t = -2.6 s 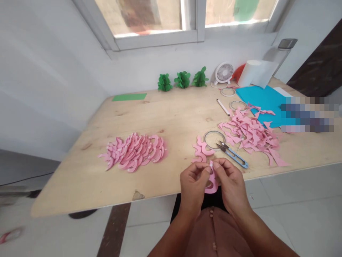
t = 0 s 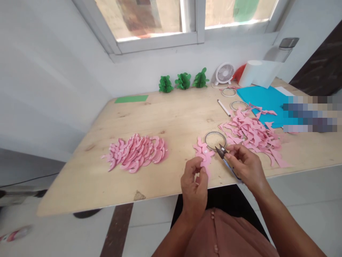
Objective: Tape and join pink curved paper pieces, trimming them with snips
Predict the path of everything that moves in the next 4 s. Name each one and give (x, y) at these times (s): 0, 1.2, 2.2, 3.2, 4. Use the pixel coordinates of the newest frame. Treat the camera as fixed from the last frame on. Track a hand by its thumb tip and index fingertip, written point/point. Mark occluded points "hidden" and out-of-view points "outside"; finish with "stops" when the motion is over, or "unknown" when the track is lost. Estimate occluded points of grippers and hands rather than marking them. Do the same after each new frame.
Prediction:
blue-handled thread snips: (228, 162) (216, 179) (215, 181) (219, 180) (228, 159)
joined pink curved paper piece: (206, 163) (213, 157) (213, 158) (213, 159) (207, 161)
left hand: (204, 170)/(204, 162) (213, 163)/(215, 171) (213, 165)/(217, 172) (215, 164)/(218, 173) (207, 165)/(208, 155)
right hand: (226, 154)/(226, 150) (221, 168)/(217, 166) (219, 166)/(217, 171) (230, 171)/(231, 159) (231, 156)/(241, 138)

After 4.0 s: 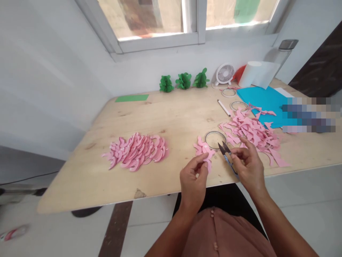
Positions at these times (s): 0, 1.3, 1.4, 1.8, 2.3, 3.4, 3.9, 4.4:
right hand: (231, 155)/(241, 137) (213, 166)/(210, 166) stops

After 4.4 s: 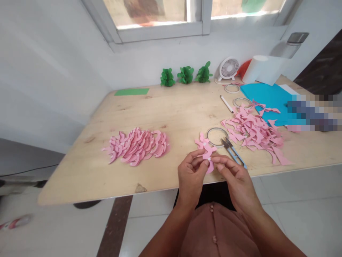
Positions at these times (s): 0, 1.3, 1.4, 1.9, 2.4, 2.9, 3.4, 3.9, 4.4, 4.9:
left hand: (211, 161)/(206, 151) (212, 164)/(207, 153) (212, 165)/(207, 153) (212, 164)/(207, 152) (211, 163)/(206, 151) (213, 165)/(208, 153) (214, 167)/(208, 154) (213, 166)/(207, 154) (213, 166)/(208, 155) (210, 163)/(211, 164)

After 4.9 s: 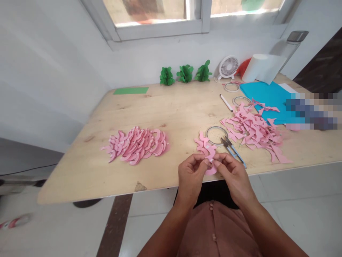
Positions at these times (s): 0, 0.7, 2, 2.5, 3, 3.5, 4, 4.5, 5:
blue-handled thread snips: (232, 151) (232, 151) (232, 151) (231, 148) (235, 144) (236, 144) (237, 145) (249, 146) (252, 146)
joined pink curved paper piece: (211, 161) (210, 160) (207, 154) (195, 147) (189, 146) (193, 151) (192, 152) (195, 146) hidden
small bunch of pink curved paper pieces: (203, 143) (203, 143) (203, 143) (203, 143) (203, 143) (203, 143) (203, 143) (203, 143) (208, 138)
left hand: (209, 161)/(210, 163) (209, 160)/(210, 163) (206, 165)/(206, 167) (194, 159)/(195, 161) (188, 156)/(189, 157) (187, 159)/(189, 164) (187, 161)/(186, 167) (197, 153)/(200, 154) (213, 151)/(212, 149)
right hand: (213, 160)/(212, 159) (210, 162)/(209, 165) (218, 159)/(215, 160) (233, 153)/(233, 146) (237, 149)/(238, 141) (237, 149)/(239, 141) (238, 149)/(240, 140) (250, 147)/(252, 140) (253, 147)/(253, 140)

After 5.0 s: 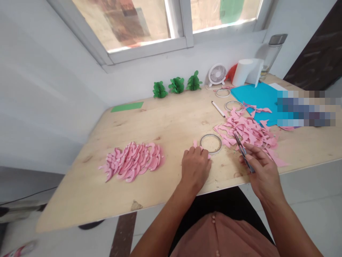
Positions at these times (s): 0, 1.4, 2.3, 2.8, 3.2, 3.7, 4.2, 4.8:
joined pink curved paper piece: hidden (191, 164) (189, 158) (188, 155) (183, 152) (182, 153) (183, 160) (183, 160)
small bunch of pink curved paper pieces: (199, 148) (192, 150) (197, 153) (197, 153) (194, 150) stops
left hand: (207, 160)/(207, 158) (184, 154)/(187, 149) (197, 163)/(197, 162) (199, 169)/(203, 159) (193, 161)/(196, 156) (195, 163)/(198, 158) (210, 158)/(211, 155) (215, 152)/(217, 152)
right hand: (245, 154)/(245, 145) (243, 153)/(244, 145) (242, 154)/(244, 146) (243, 154)/(244, 146) (242, 154)/(243, 146) (243, 154)/(244, 146) (243, 153)/(244, 146) (252, 152)/(249, 147)

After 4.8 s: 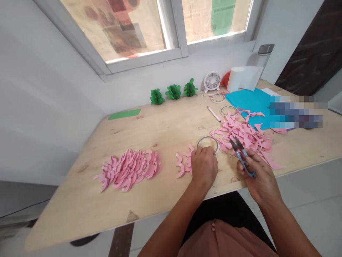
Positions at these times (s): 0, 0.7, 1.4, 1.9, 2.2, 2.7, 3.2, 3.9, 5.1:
blue-handled thread snips: (242, 156) (239, 154) (255, 157) (243, 166) (240, 170) (236, 167) stops
thin roll of tape: (207, 146) (216, 159) (214, 171) (207, 170) stops
left hand: (212, 157)/(214, 157) (218, 172)/(223, 174) (220, 170)/(227, 164) (217, 166)/(224, 163) (217, 166)/(223, 163) (216, 166)/(221, 166) stops
right hand: (246, 156)/(244, 151) (230, 157)/(229, 152) (239, 161)/(240, 159) (243, 159)/(229, 162) (238, 162)/(228, 168) (235, 163)/(226, 169) (234, 164)/(228, 172) (230, 167)/(222, 167) (228, 168)/(222, 166)

